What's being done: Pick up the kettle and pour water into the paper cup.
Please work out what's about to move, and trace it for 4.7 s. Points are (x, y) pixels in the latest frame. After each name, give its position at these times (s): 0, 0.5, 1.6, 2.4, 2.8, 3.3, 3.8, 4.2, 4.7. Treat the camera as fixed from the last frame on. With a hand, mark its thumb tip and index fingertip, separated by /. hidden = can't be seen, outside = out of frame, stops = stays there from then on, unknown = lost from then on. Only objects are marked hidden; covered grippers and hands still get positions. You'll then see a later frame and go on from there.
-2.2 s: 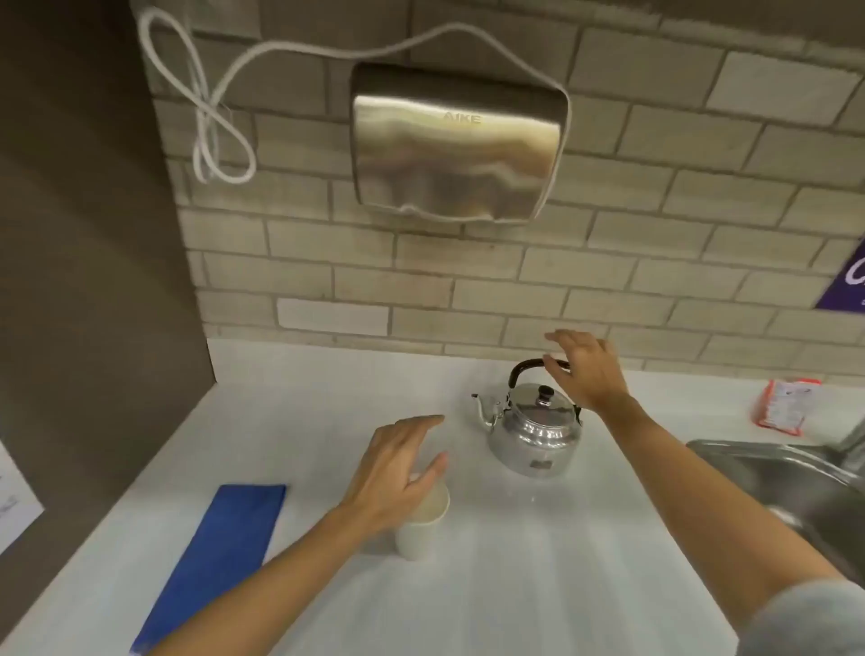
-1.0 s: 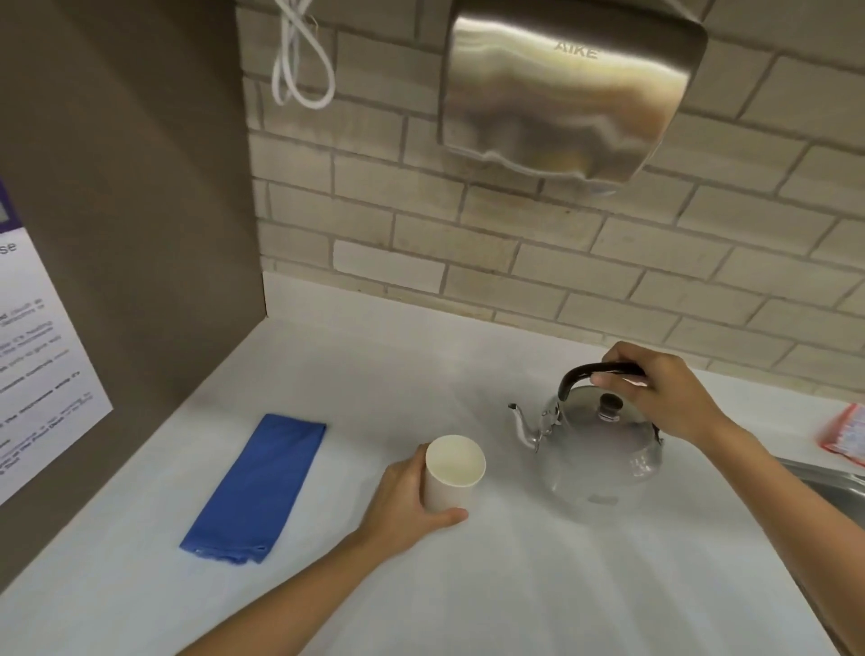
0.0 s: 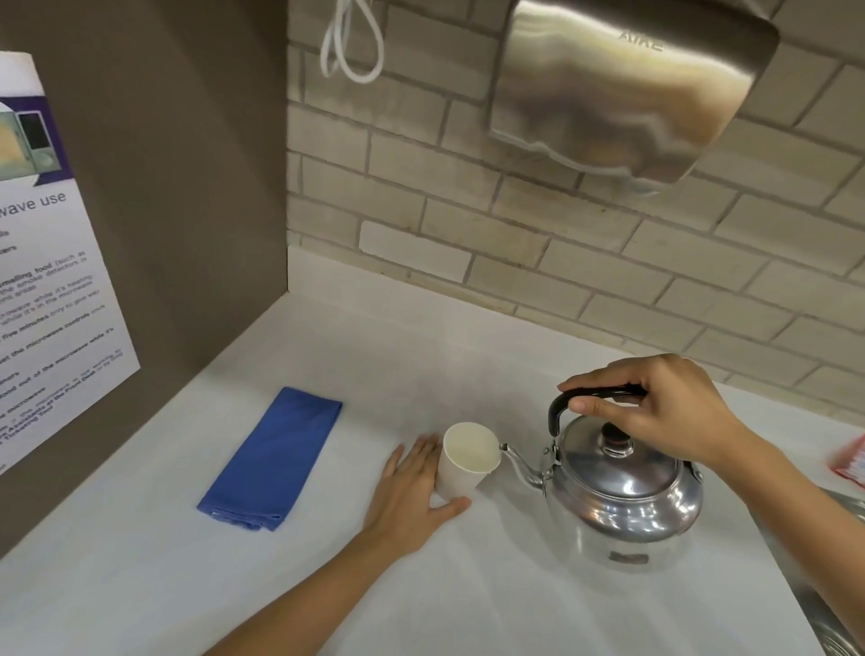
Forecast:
silver kettle with black handle: (623, 492) (611, 485) (613, 474) (619, 474) (622, 474) stops
right hand: (573, 402)/(559, 386) (554, 403)/(542, 389) (537, 393)/(527, 378) (539, 395)/(531, 381) (541, 393)/(532, 380) (537, 391)/(529, 376) stops

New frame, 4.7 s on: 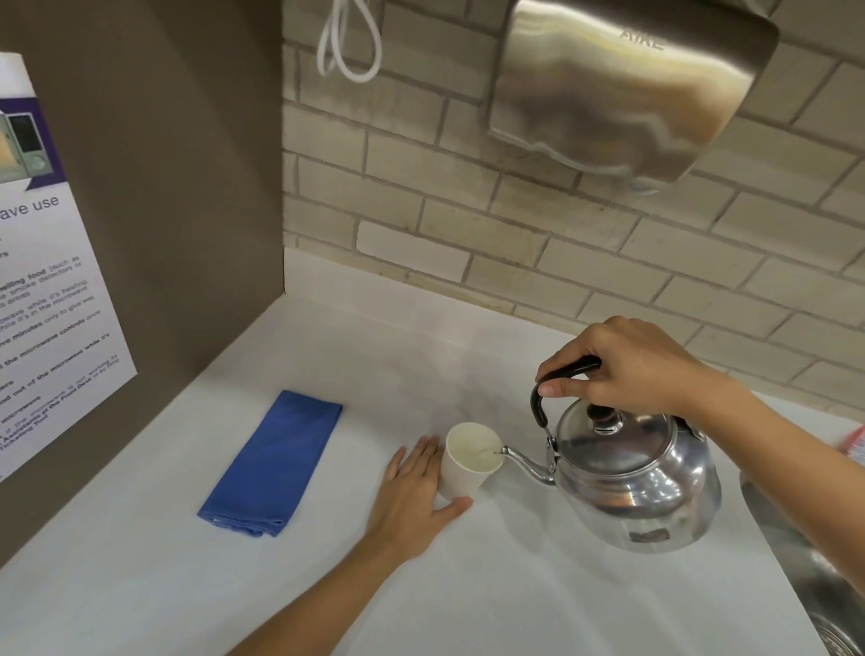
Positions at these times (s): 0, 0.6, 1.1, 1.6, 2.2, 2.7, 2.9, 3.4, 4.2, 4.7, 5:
right hand: (537, 391)/(532, 376) (537, 385)/(532, 373) (533, 387)/(531, 376) (533, 384)/(530, 375) (532, 385)/(528, 376) (528, 385)/(525, 375) (527, 385)/(525, 376) stops

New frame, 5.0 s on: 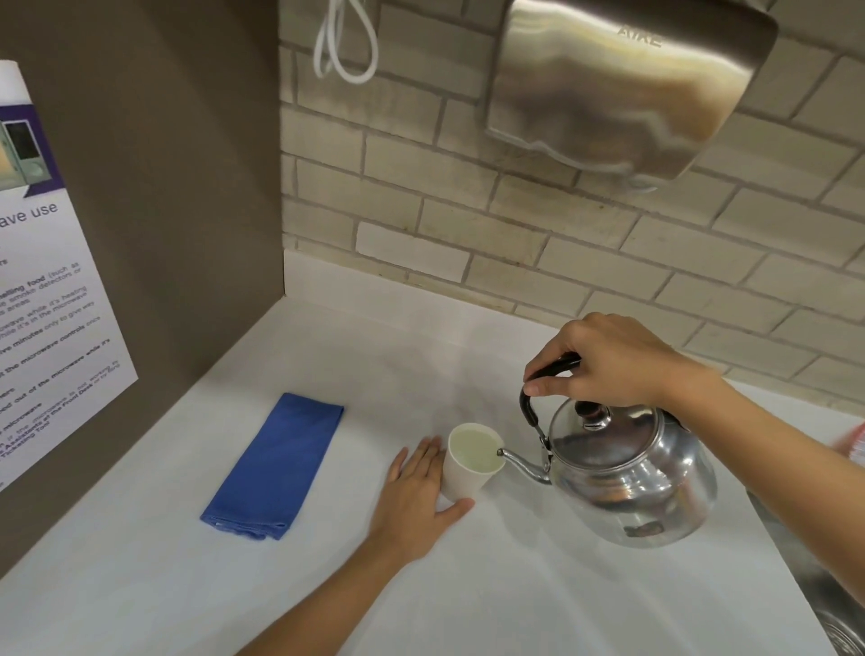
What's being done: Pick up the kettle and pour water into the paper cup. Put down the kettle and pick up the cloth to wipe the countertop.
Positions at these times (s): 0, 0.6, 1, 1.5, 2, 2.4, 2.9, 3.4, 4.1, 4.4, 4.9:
silver kettle with black handle: (630, 465) (620, 455) (613, 403) (603, 404) stops
folded blue cloth: (274, 465) (274, 465) (274, 465) (274, 465) (274, 465) (278, 458) (332, 427) (365, 479) (385, 457) (401, 570) (460, 642)
left hand: (471, 493)/(447, 439) (472, 495)/(444, 438) (473, 496)/(447, 438) (473, 494)/(447, 437) (473, 494)/(445, 436) (319, 471)/(313, 432) (238, 469)/(243, 445) (229, 486)/(245, 446) (230, 485)/(245, 443) (277, 487)/(296, 450) (308, 503)/(322, 470)
right hand: (522, 387)/(519, 378) (612, 368)/(632, 384) (621, 347)/(627, 354) (615, 349)/(618, 351) (540, 333)/(541, 314) (343, 394)/(341, 379) (317, 402)/(351, 376) (357, 457)/(369, 418) (353, 428)/(364, 396) (369, 531)/(371, 484) (430, 591)/(430, 534)

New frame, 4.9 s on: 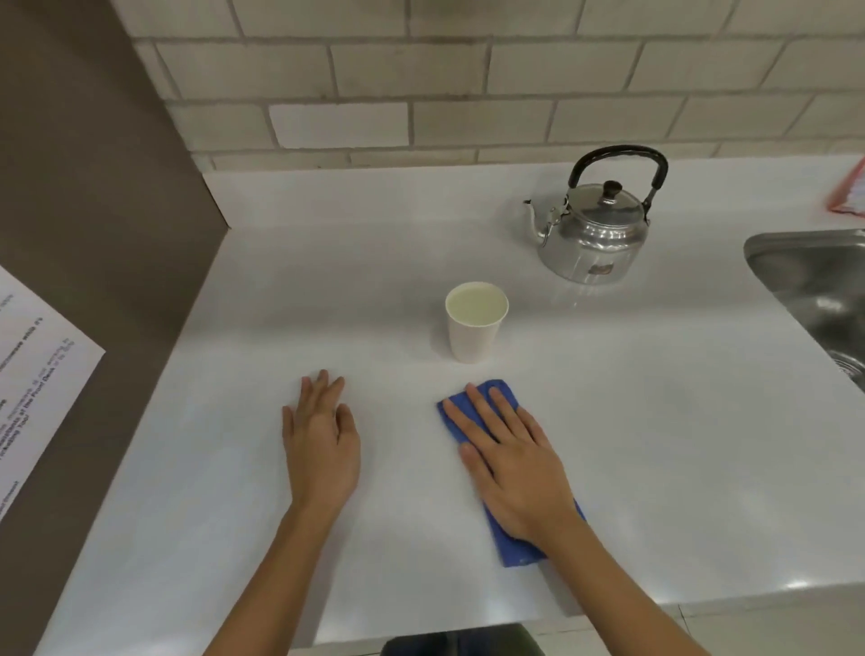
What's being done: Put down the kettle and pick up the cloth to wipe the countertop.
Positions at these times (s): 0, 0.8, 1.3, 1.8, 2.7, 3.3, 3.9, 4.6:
folded blue cloth: (511, 471) (649, 456) (682, 454) (707, 415) (554, 324) (518, 294) (564, 434) (538, 318)
left hand: (332, 408)/(335, 377) (467, 429)/(466, 390) (524, 427)/(519, 391) (539, 428)/(539, 397) (399, 385)/(388, 353) (397, 377)/(384, 346) (463, 363)/(422, 322) (503, 333)/(476, 297)
right hand: (471, 441)/(456, 395) (623, 424)/(614, 380) (655, 420)/(651, 377) (675, 381)/(678, 344) (527, 307)/(512, 282) (493, 281)/(481, 255) (530, 414)/(511, 373) (509, 298)/(507, 269)

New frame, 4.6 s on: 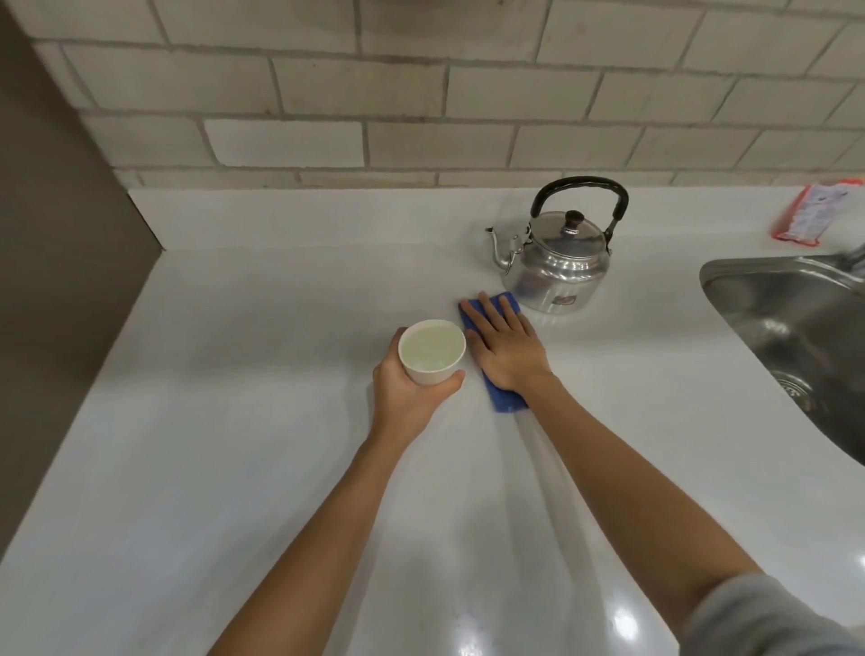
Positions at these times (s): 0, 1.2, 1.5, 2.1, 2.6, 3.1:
white paper cup: (431, 354) (373, 360) (373, 360) (373, 359) (422, 343) (430, 341)
folded blue cloth: (501, 352) (462, 387) (497, 419) (534, 406) (559, 500) (410, 498)
left hand: (463, 374)/(435, 336) (363, 432)/(313, 386) (366, 431)/(318, 390) (391, 402)/(365, 365) (434, 388)/(415, 351) (289, 429)/(281, 392)
right hand: (471, 330)/(469, 299) (430, 368)/(421, 332) (466, 396)/(453, 355) (507, 384)/(500, 345) (520, 479)/(499, 431) (358, 488)/(332, 442)

